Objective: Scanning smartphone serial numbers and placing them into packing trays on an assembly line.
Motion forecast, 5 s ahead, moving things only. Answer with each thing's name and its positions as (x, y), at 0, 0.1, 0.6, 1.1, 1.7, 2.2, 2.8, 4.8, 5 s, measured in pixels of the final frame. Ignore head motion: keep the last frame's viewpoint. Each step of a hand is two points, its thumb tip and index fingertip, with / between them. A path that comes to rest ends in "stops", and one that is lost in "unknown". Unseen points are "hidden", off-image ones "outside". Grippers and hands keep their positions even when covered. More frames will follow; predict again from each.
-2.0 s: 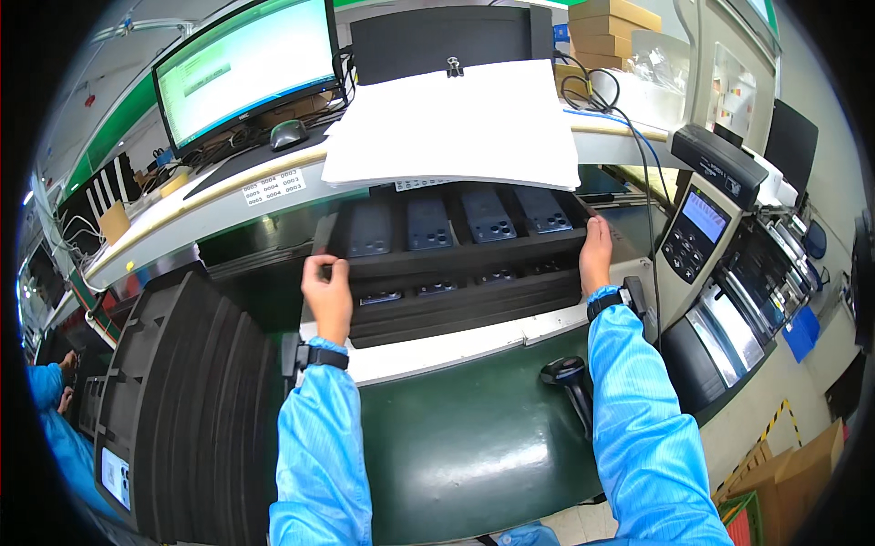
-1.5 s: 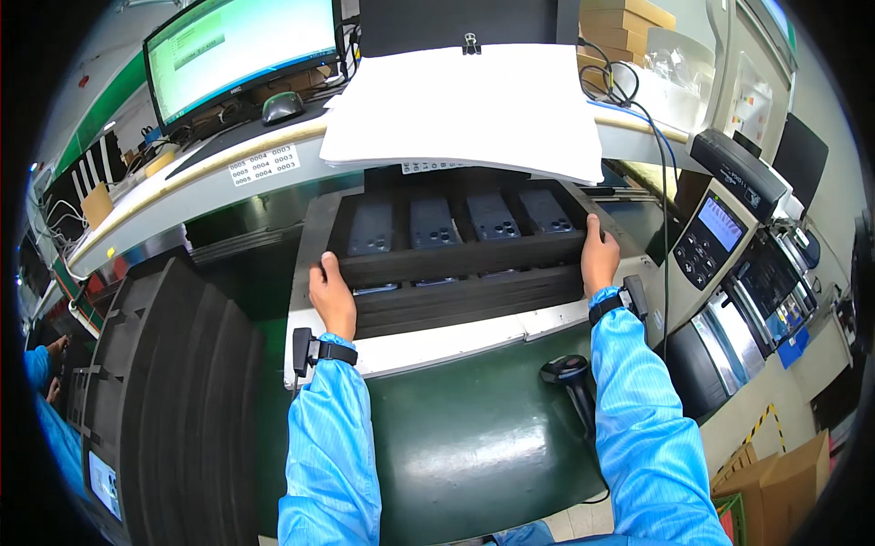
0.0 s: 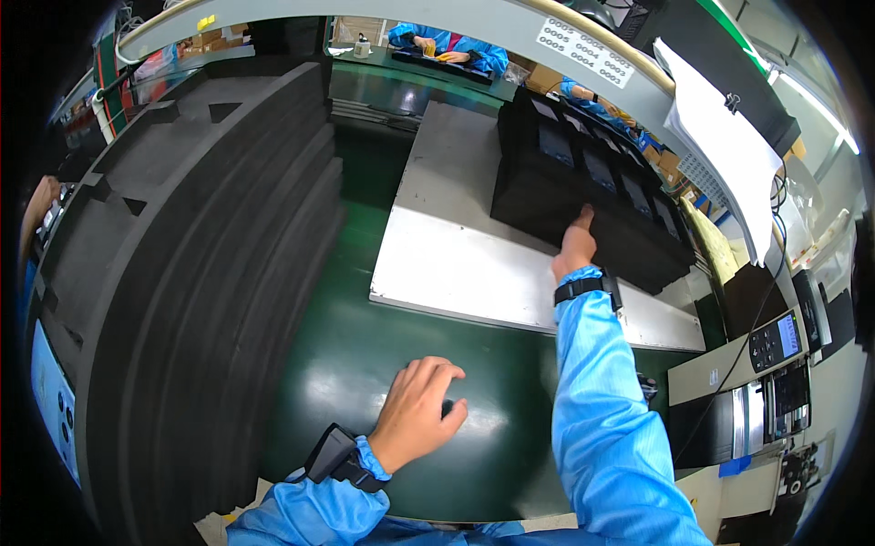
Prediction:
black foam tray with one phone: (116, 218) (116, 218) (116, 218) (116, 218) (294, 328) (537, 418) (544, 370) stops
light blue smartphone: (55, 403) (55, 403) (55, 403) (55, 403) (432, 545) (463, 515) (365, 368) (416, 368) (410, 365)
black barcode scanner: (647, 389) (647, 389) (647, 389) (647, 389) (647, 389) (647, 389) (647, 389) (652, 407) (652, 405)
left hand: (460, 403)/(458, 378) (467, 401)/(466, 376) (460, 385)/(457, 371) unknown
right hand: (590, 203)/(581, 230) (600, 201)/(589, 222) (509, 222)/(507, 221) (234, 251)/(256, 180) (511, 287)/(448, 333) (572, 501)/(573, 439) (598, 453)/(612, 429) (639, 417)/(639, 418) (638, 412)/(640, 414)

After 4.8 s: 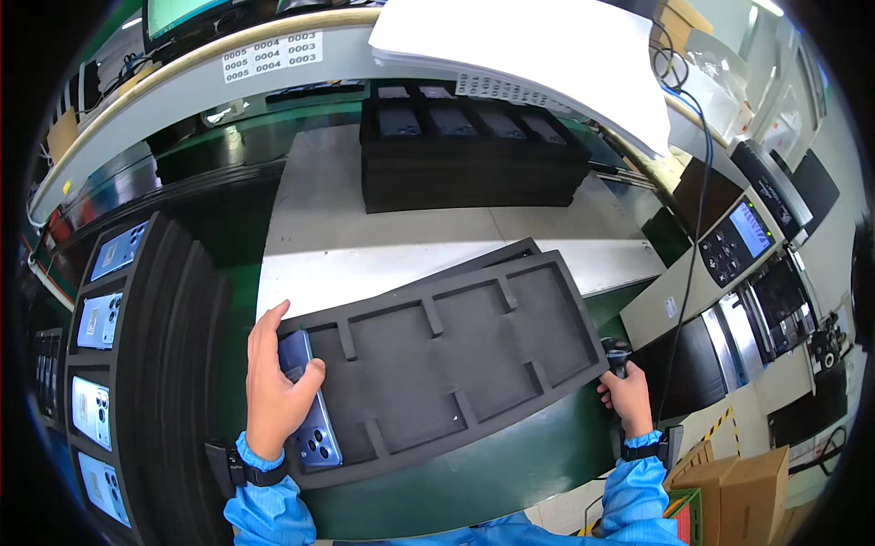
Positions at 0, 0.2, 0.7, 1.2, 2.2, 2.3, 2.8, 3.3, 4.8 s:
black foam tray with one phone: (440, 362) (440, 362) (440, 362) (440, 362) (440, 362) (440, 362) (440, 362) (440, 362) (591, 248)
black foam tray of four phones: (499, 255) (499, 255) (499, 255) (499, 255) (499, 255) (499, 255) (499, 255) (499, 255) (409, 360)
light blue smartphone: (309, 403) (300, 402) (308, 394) (278, 402) (246, 377) (242, 380) (247, 400) (257, 401) (553, 242)
black barcode scanner: (617, 359) (616, 356) (622, 358) (606, 361) (597, 371) stops
white printed label: hidden hidden hidden hidden (746, 313) (746, 313) (742, 313) (594, 319) hidden
left hand: (312, 366)/(284, 306) (300, 368)/(276, 310) (317, 358)/(279, 304) (275, 373)/(259, 326) (248, 362)/(255, 330) (244, 361)/(243, 329) (239, 365)/(245, 333) (257, 363)/(247, 316) (273, 351)/(260, 327)
right hand: (604, 374)/(607, 374) (603, 369)/(607, 370) (605, 374)/(609, 373) (597, 373)/(602, 373) (611, 359)/(636, 339) (674, 331)/(681, 318) (729, 296)/(715, 290) (582, 350)/(565, 354) (611, 266)/(612, 252)

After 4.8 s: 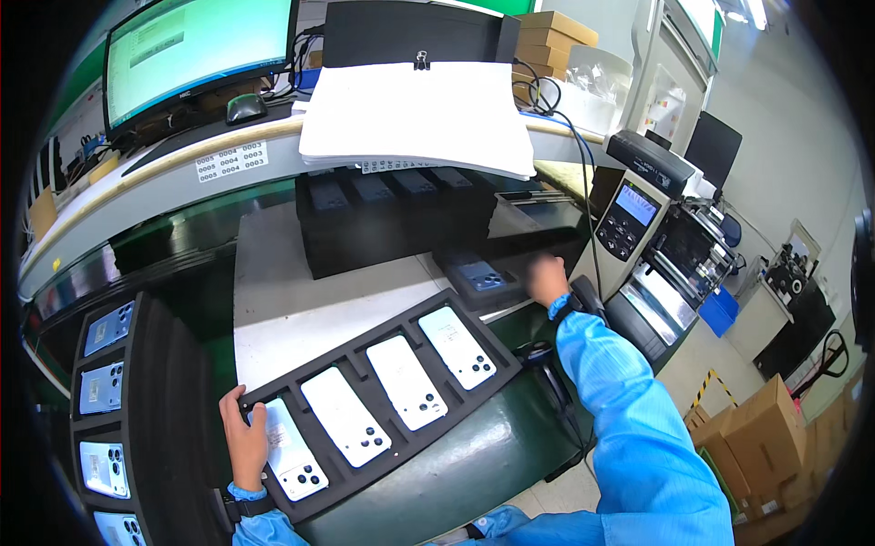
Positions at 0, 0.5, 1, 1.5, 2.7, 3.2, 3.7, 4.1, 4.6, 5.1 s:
black foam tray with one phone: (513, 269) (532, 272) stops
black foam tray of four phones: (376, 400) (381, 406) (358, 417) stops
light blue smartphone: (479, 273) (524, 280) stops
light blue smartphone: (457, 347) (457, 347) (457, 347) (457, 347) (457, 347) (457, 347) (446, 402) (453, 396) (441, 394) (449, 394)
black barcode scanner: (543, 369) (535, 360) (493, 351) (520, 350) (542, 365) (521, 352) (499, 360) (501, 370) stops
left hand: (257, 409)/(243, 390) (242, 416)/(239, 391) (278, 370)/(273, 338) (382, 336)/(380, 327) (473, 350)/(471, 321) (446, 364)/(441, 340) (457, 357)/(446, 337) (468, 347)/(455, 332) (448, 336)/(435, 329) (455, 338)/(444, 331)
right hand: (536, 279)/(533, 267) (531, 368)/(551, 342) (486, 367)/(494, 327) (507, 370)/(522, 328) (536, 392)/(548, 355) (521, 372)/(532, 337) (516, 358)/(527, 324) (536, 337)/(566, 306) (645, 266)/(635, 265) (651, 277)/(650, 263)

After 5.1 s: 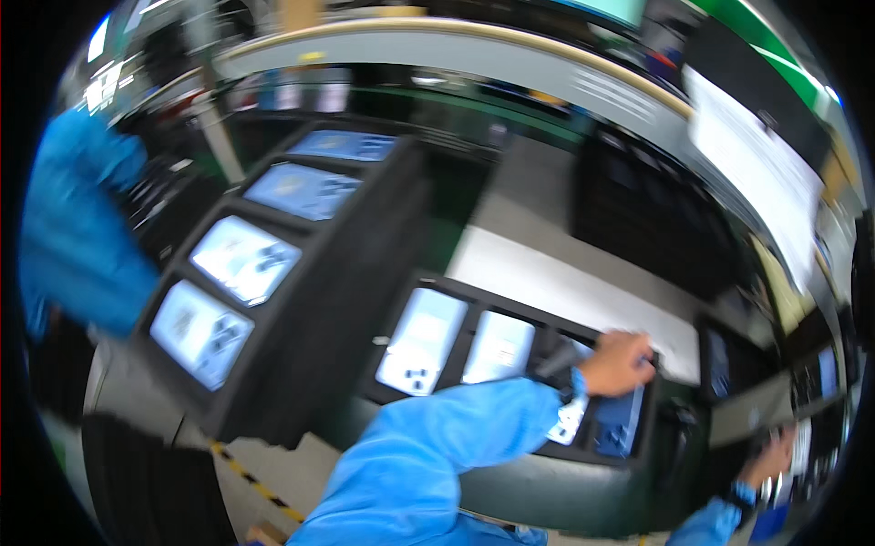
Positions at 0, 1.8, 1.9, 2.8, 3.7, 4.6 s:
light blue smartphone: (570, 403) (570, 403) (570, 403) (570, 403) (582, 389) (572, 389)
black barcode scanner: (678, 430) (642, 431) (649, 429) (671, 418) (661, 413) (655, 422)
white printed label: (800, 445) hidden hidden (632, 421) stops
left hand: (647, 368)/(642, 356) (579, 373)/(584, 353) (576, 372)/(579, 351) (580, 372)/(580, 352) (564, 344)/(562, 331) (555, 340)/(552, 333)
right hand: (783, 434)/(790, 421) (623, 447)/(622, 430) (632, 443)/(634, 431) (661, 424)/(664, 428) (651, 422)/(652, 426) (763, 435)/(773, 431)

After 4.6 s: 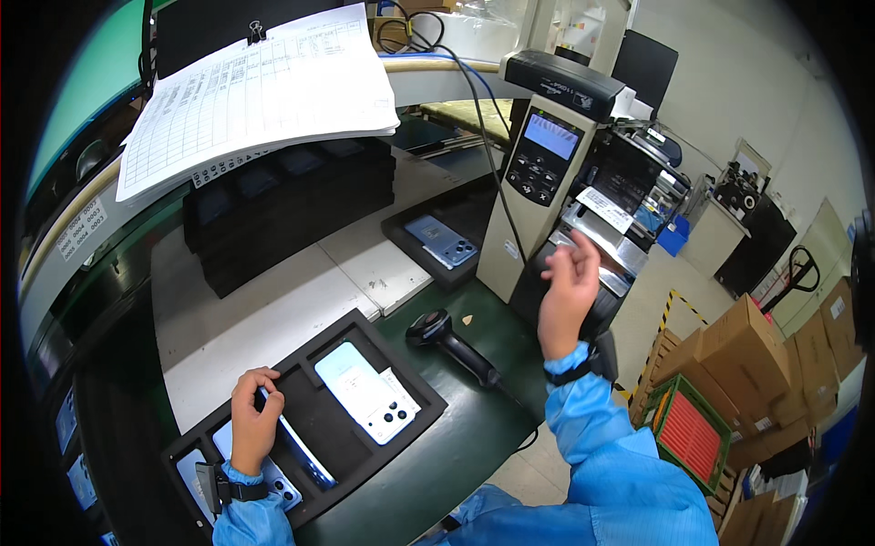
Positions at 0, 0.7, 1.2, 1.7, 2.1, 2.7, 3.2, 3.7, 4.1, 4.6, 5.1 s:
light blue smartphone: (298, 440) (305, 439) (304, 431) (319, 432) (312, 431) stops
black barcode scanner: (444, 340) (444, 340) (444, 340) (453, 327) (429, 326) (306, 452) (429, 344) (461, 325) (453, 320) (457, 316) (460, 313)
white printed label: (604, 209) (606, 220) (439, 323) hidden hidden hidden hidden hidden hidden hidden hidden
left hand: (276, 397)/(270, 394) (288, 393)/(280, 390) (290, 386)/(282, 379) (313, 397)/(301, 374) (239, 422)/(215, 392) (234, 427)/(205, 398) (287, 439)/(241, 395) (265, 451)/(226, 404) (247, 456)/(218, 410) (257, 449)/(225, 407) (255, 450)/(224, 408)
right hand: (554, 252)/(565, 235) (577, 206)/(565, 206) (452, 356)/(444, 369) (441, 359)/(454, 337) (410, 369)/(408, 352) (299, 493)/(303, 485) (423, 380)/(421, 358) (454, 342)/(460, 337) (448, 338)/(455, 334) unknown

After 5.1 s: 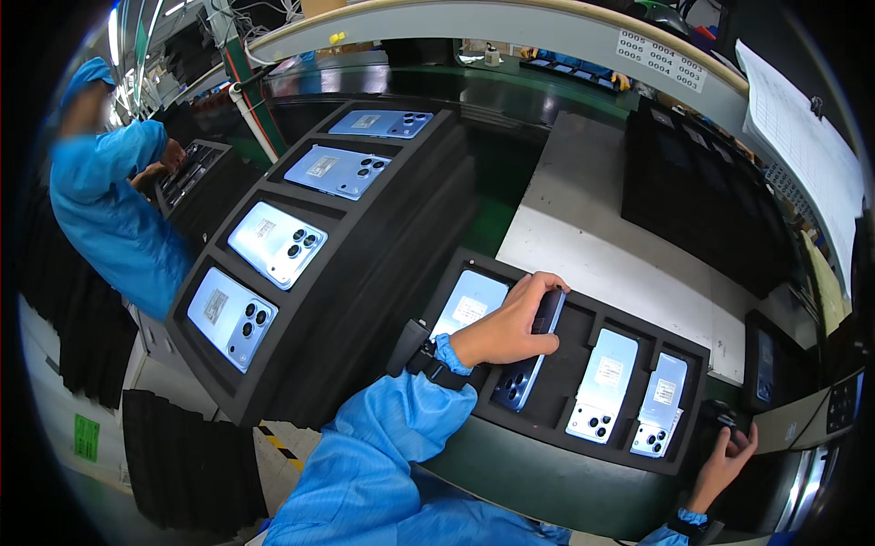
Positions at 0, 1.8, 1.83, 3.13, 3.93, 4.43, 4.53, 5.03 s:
light blue smartphone: (469, 308) (469, 308) (469, 308) (469, 308) (463, 312) (454, 313) stops
black barcode scanner: (719, 422) (716, 430) (712, 429) (503, 334) (715, 431) stops
white printed label: hidden (754, 442) (725, 428) (559, 394) stops
left hand: (548, 341)/(565, 289) (539, 334)/(562, 279) (545, 335)/(569, 279) (470, 357)/(448, 301) (456, 359)/(448, 314) (438, 353)/(435, 318) (434, 353)/(430, 319) (432, 356)/(417, 297)
right hand: (729, 432)/(746, 425) (729, 451)/(716, 452) (702, 441)/(685, 448) (480, 355)/(478, 359) (704, 441)/(707, 444) stops

